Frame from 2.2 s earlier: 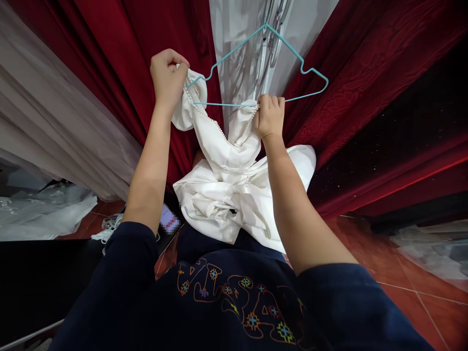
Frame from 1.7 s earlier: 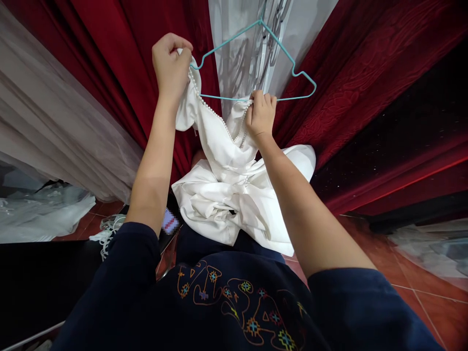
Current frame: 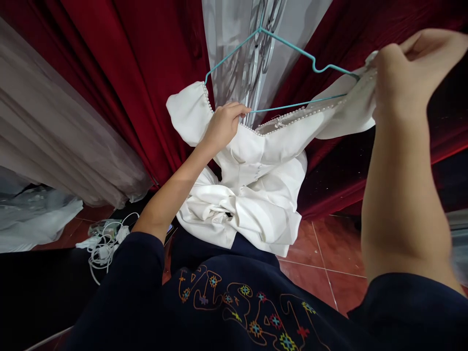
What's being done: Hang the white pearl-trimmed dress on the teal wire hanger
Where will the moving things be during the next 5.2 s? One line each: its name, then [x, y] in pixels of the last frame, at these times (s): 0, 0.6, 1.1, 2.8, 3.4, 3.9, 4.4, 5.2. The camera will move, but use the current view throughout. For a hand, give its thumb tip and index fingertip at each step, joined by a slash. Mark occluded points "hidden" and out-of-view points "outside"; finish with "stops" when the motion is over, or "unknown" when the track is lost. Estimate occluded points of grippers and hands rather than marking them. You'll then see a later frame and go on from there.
teal wire hanger: [262, 74] [257, 76] [254, 77] [255, 73] [251, 78] [251, 71] [248, 70] [272, 73]
left hand: [233, 117]/[252, 116] [229, 118]/[246, 117] [230, 118]/[246, 117] [174, 113]/[182, 112] [208, 111]/[226, 108] [201, 103]/[209, 106] [198, 99]/[205, 106] [192, 102]/[197, 90]
right hand: [379, 64]/[390, 69] [317, 78]/[327, 81] unknown

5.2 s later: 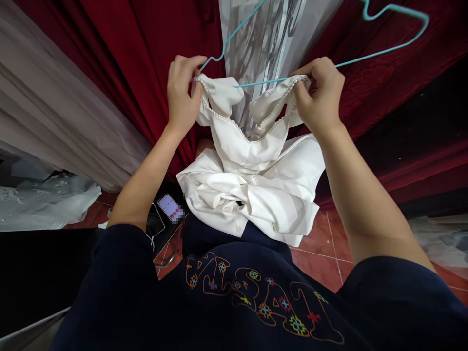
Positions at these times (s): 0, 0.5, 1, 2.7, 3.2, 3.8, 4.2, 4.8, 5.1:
teal wire hanger: [300, 34] [300, 37] [307, 31] [278, 29] [276, 30] [276, 25] [276, 29] [279, 37] [277, 34]
left hand: [202, 79]/[207, 64] [190, 67]/[191, 74] [195, 23]/[187, 22] [222, 39]/[225, 47] [223, 50]/[232, 50] [223, 44]/[229, 48] [218, 43]/[229, 49] [217, 59]/[208, 59] [176, 43]/[182, 30]
right hand: [293, 81]/[289, 85] [291, 81]/[290, 86] [295, 89]/[287, 87] outside [294, 53]/[289, 47] [350, 30]/[341, 23] [282, 71]/[275, 67] [273, 90]/[263, 86] [265, 90]/[257, 85]

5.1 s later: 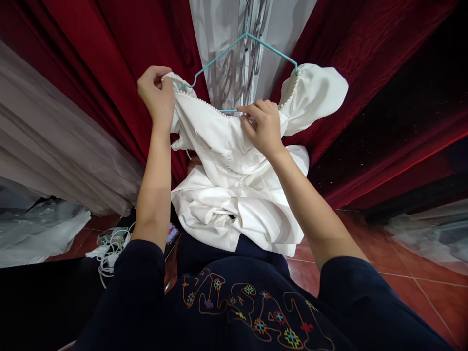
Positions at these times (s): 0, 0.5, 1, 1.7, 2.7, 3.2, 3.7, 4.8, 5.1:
white pearl-trimmed dress: [238, 175] [240, 183] [242, 184] [242, 181] [239, 185] [239, 179] [238, 182] stops
left hand: [165, 83]/[170, 74] [186, 122]/[185, 127] [219, 108]/[225, 107] [212, 115]/[220, 115] [204, 134]/[205, 134] [171, 70]/[164, 79] [204, 77]/[203, 68] [210, 79]/[215, 74] [206, 80]/[215, 72]
right hand: [243, 116]/[236, 112] [248, 116]/[240, 114] [244, 122]/[237, 113] [336, 49]/[325, 61] [266, 106]/[261, 108] [262, 109]/[258, 108] [265, 110]/[260, 109] [268, 109]/[261, 102] [324, 110]/[334, 95]

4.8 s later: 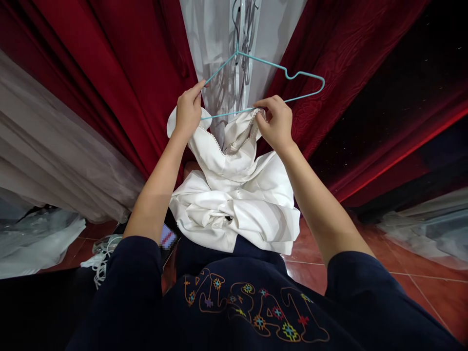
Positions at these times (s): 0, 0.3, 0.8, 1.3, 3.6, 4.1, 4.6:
teal wire hanger: [243, 84] [242, 84] [239, 84] [237, 86] [236, 89] stops
left hand: [204, 90]/[209, 85] [200, 91]/[208, 84] [198, 93]/[206, 87] [193, 95]/[206, 87] unknown
right hand: [258, 116]/[252, 110] [310, 117]/[316, 104] [311, 68]/[314, 53] [293, 98]/[305, 89] [235, 126]/[232, 122] [236, 125]/[232, 122] [235, 124]/[227, 121]

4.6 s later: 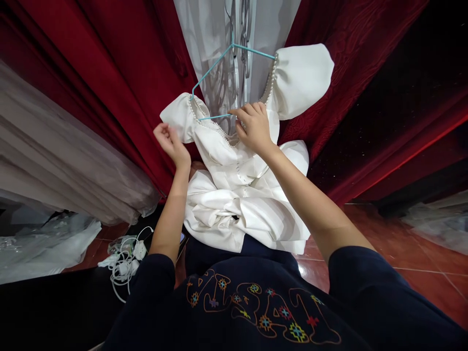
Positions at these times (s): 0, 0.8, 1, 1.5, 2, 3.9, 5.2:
teal wire hanger: [234, 84] [232, 85] [233, 84] [215, 80] [219, 85] [237, 83] [249, 79]
right hand: [236, 120]/[228, 117] [234, 114]/[231, 117] [233, 113]/[231, 118] [221, 113]/[215, 117] [278, 74]/[278, 80] [257, 115]/[252, 114] [256, 124]/[253, 110]

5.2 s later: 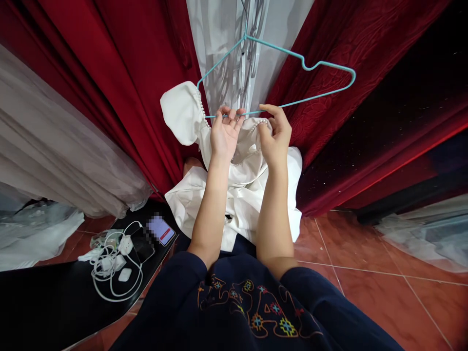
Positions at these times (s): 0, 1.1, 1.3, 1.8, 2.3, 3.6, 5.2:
teal wire hanger: [256, 78] [238, 82] [238, 81] [240, 82] [240, 83] [241, 81] [237, 78]
left hand: [218, 112]/[234, 107] [209, 109]/[215, 118] [208, 109]/[214, 117] [209, 110]/[215, 116] [213, 115]/[219, 118] [156, 111]/[157, 109] [195, 109]/[211, 113]
right hand: [258, 125]/[257, 110] [288, 65]/[292, 72] [275, 91]/[281, 100] [266, 70]/[258, 79] [263, 114]/[256, 117] [279, 101]/[259, 112] [347, 79]/[341, 83]

